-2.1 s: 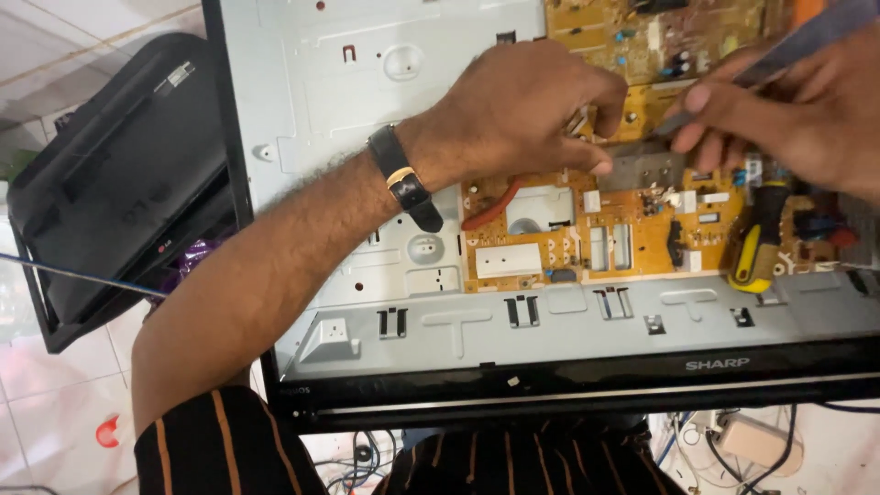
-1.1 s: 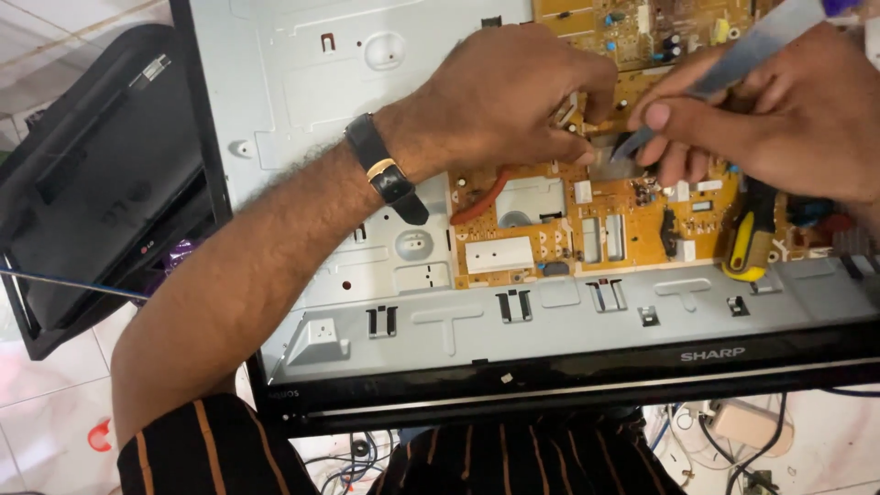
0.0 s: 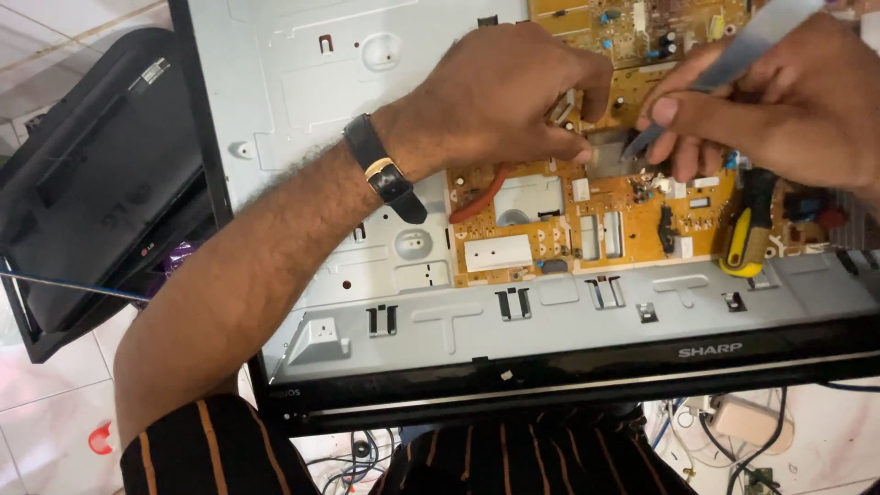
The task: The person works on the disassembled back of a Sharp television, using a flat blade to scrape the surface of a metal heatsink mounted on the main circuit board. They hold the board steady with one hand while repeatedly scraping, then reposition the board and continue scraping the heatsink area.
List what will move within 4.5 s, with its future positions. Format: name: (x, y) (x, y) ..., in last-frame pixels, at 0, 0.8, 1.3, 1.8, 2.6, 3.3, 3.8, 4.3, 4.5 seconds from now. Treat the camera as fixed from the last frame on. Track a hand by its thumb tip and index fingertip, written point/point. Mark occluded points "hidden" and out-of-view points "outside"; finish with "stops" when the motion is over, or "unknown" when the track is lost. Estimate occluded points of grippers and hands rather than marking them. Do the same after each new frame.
flat blade knife with purple handle: (759, 37) (745, 41) (739, 47) (747, 46) (746, 47) (761, 47) (736, 60) (763, 40) (736, 51)
right hand: (665, 111)/(652, 121) (650, 131)/(631, 133) (640, 134)/(622, 139) (654, 127)/(636, 126) (659, 142)/(637, 137) (663, 125)/(652, 132) (659, 149)/(641, 151) (662, 129)/(650, 132) (649, 141)/(642, 147)

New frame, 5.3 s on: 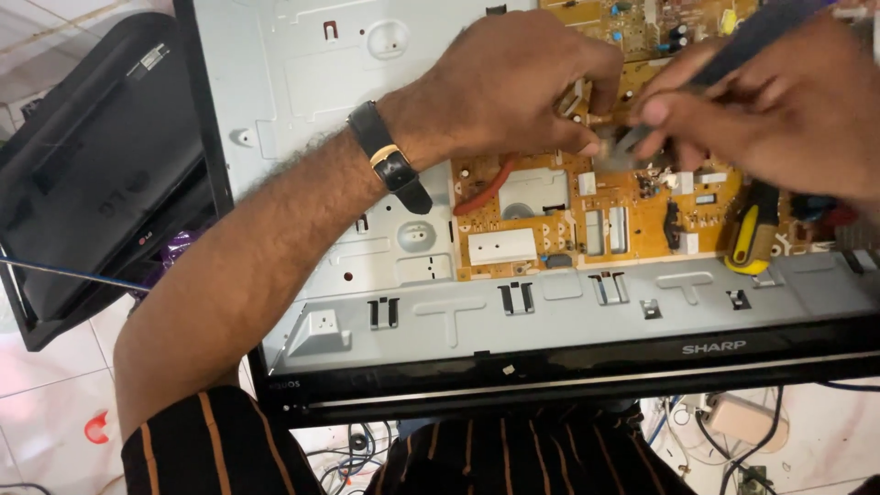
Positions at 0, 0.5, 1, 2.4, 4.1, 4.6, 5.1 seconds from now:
flat blade knife with purple handle: (753, 39) (762, 34) (746, 41) (789, 64) (772, 37) (760, 41) (757, 64)
left hand: (588, 156)/(587, 111) (586, 153)/(588, 108) (589, 149)/(589, 111) (619, 156)/(586, 115) unknown
right hand: (659, 114)/(654, 124) (661, 118)/(649, 117) (655, 131)/(643, 132) (664, 100)/(650, 82) (721, 53)/(690, 41) (705, 60)/(678, 45) (675, 78)/(645, 62)

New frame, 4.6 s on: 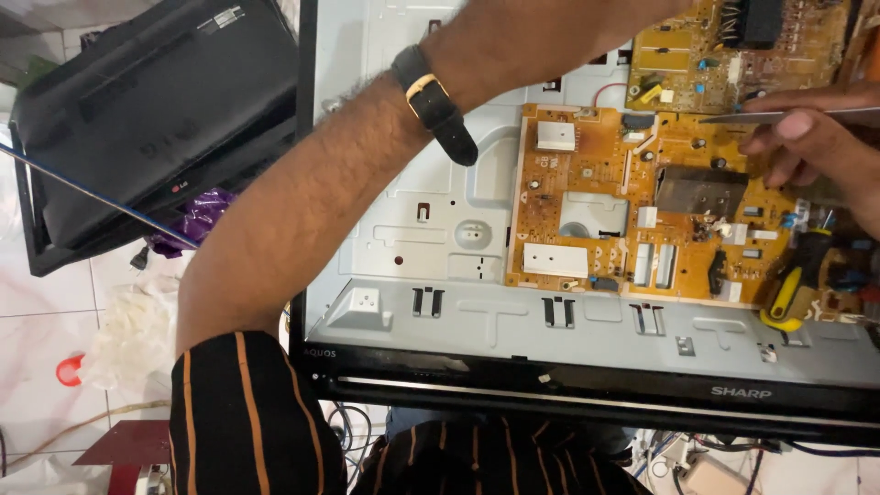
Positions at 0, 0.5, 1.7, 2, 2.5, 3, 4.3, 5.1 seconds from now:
flat blade knife with purple handle: (842, 114) (844, 134) outside outside outside outside outside outside
red-handled cutting pliers: hidden hidden (634, 13) (628, 21) (631, 22) (630, 23) (586, 2) outside
right hand: (788, 121)/(757, 102) (760, 132)/(729, 112) (794, 124)/(782, 98) (874, 76)/(871, 57) outside outside/(875, 58) (836, 94)/(790, 67) (828, 91)/(784, 77)

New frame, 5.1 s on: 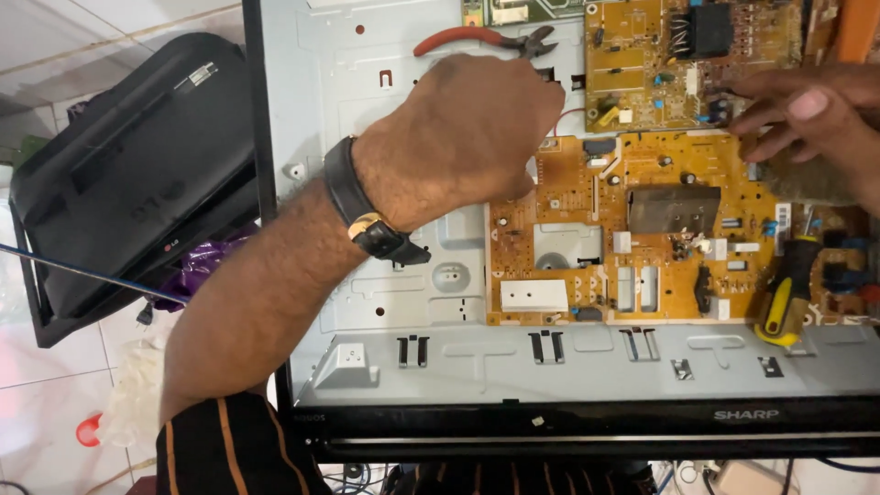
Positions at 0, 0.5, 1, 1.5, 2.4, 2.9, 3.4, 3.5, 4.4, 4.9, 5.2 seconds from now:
flat blade knife with purple handle: (855, 103) outside outside (822, 134) (735, 218) (696, 263) (681, 284) (678, 272) (667, 262) stops
left hand: (519, 167)/(523, 131) (536, 169)/(526, 119) (530, 185)/(514, 136) (496, 170)/(480, 139) (492, 184)/(497, 126) (492, 187)/(475, 160) (488, 191)/(473, 164) (489, 192)/(470, 166) stops
right hand: (793, 97)/(750, 83) (805, 116)/(755, 104) (793, 118)/(753, 91) (767, 146)/(734, 101) (617, 192)/(584, 148) (591, 242)/(559, 194) (589, 240)/(561, 209) (589, 239)/(559, 203) (574, 230)/(544, 190) stops

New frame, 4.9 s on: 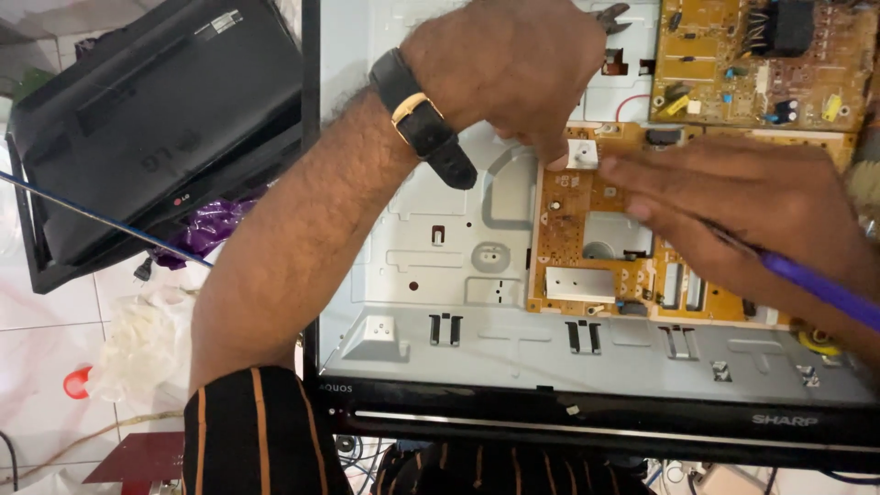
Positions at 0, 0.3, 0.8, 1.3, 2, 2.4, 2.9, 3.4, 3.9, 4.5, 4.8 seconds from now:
flat blade knife with purple handle: (756, 253) (750, 250) (760, 233) (758, 245) (753, 266) (752, 259) (737, 268) (736, 254) (740, 244) (744, 272) (753, 256)
left hand: (541, 165)/(522, 133) (544, 167)/(523, 129) (544, 164)/(522, 134) (534, 161)/(526, 124) (537, 163)/(536, 111) (535, 160)/(531, 115) (534, 163)/(532, 116) (539, 156)/(546, 105) (544, 169)/(530, 132) stops
right hand: (643, 211)/(618, 166) (643, 208)/(616, 165) (643, 216)/(617, 172) (648, 216)/(627, 172) (652, 221)/(624, 188) (651, 217)/(624, 184) (644, 215)/(623, 187) (651, 210)/(616, 166) (642, 208)/(623, 172) (646, 216)/(622, 182) (652, 219)/(628, 183)

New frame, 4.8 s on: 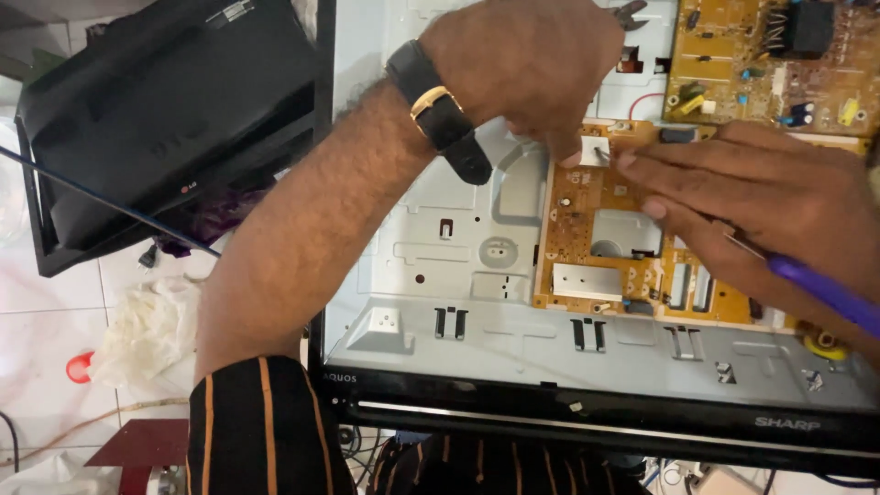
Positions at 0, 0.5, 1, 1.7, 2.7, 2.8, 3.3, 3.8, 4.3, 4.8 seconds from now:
flat blade knife with purple handle: (765, 257) (765, 271) (770, 255) (773, 264) (757, 247) (755, 268) (759, 245) (783, 223) outside outside
left hand: (552, 164)/(537, 132) (557, 165)/(535, 129) (557, 164)/(541, 126) (559, 167)/(541, 131) (554, 168)/(539, 129) (556, 166)/(541, 128) (556, 164)/(540, 128) (551, 156)/(542, 112) (568, 148)/(559, 97) (693, 101)/(691, 96)
right hand: (663, 218)/(639, 181) (656, 225)/(631, 188) (666, 212)/(639, 171) (672, 216)/(637, 174) (660, 209)/(638, 174) (658, 211)/(638, 178) (662, 204)/(635, 165) (674, 194)/(651, 150) (780, 101)/(735, 78) (823, 111)/(785, 78)

